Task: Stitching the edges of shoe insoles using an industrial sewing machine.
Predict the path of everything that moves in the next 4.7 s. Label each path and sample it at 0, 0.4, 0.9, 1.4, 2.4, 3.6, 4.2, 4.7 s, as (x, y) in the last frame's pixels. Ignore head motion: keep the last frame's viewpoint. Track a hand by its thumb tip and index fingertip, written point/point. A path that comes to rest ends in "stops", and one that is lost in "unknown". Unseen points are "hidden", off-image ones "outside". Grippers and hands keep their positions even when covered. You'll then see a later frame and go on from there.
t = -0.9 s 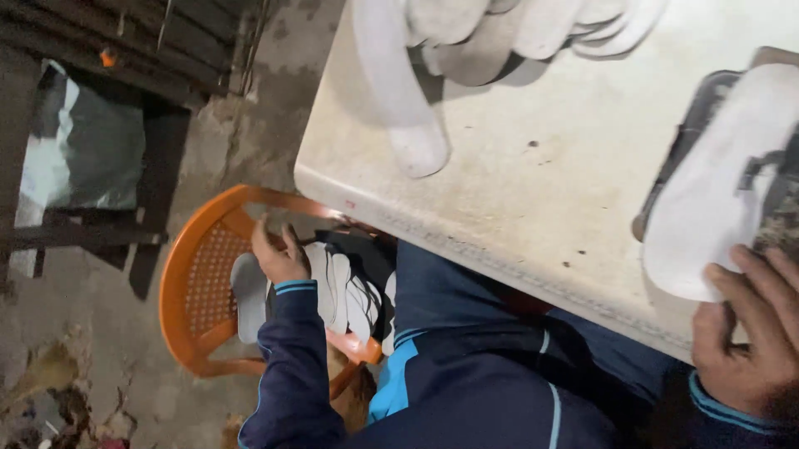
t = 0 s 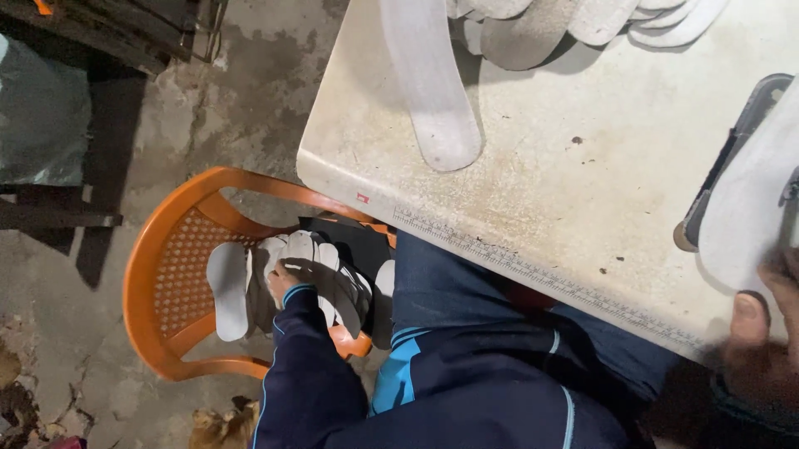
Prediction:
white shoe insole: hidden hidden hidden (354, 226) outside outside outside outside
left hand: (295, 272)/(278, 264) (284, 261)/(276, 258) (276, 259)/(268, 263) (315, 233)/(299, 231) (719, 299)/(724, 293) (730, 346)/(736, 302) (745, 328)/(747, 285) (764, 41)/outside

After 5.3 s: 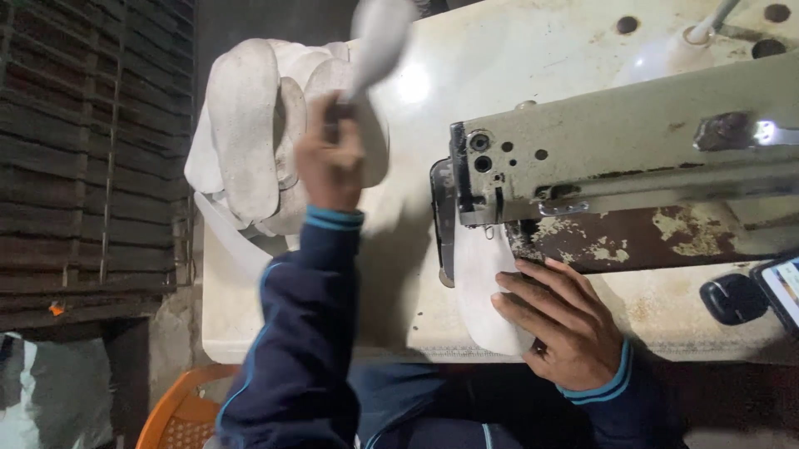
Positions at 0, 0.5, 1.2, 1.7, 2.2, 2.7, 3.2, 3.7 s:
white shoe insole: (378, 44) (261, 153) stops
white shoe insole: (484, 262) (460, 249) (463, 236) (465, 219) (458, 199) (458, 183) stops
thin white shoe insole: (237, 249) (237, 249) (202, 244) (172, 119) (214, 150) stops
left hand: (345, 122)/(344, 99) (229, 271)/(209, 263) (222, 261)/(216, 257) (211, 158)/(141, 137) (348, 272)/(338, 251) (393, 285)/(384, 266) stops
right hand: (529, 324)/(497, 297) (512, 324)/(495, 296) (500, 315)/(503, 295) (504, 308)/(507, 280) (505, 306)/(509, 278) (513, 308)/(511, 287) (551, 335)/(553, 340) (569, 329)/(551, 312)

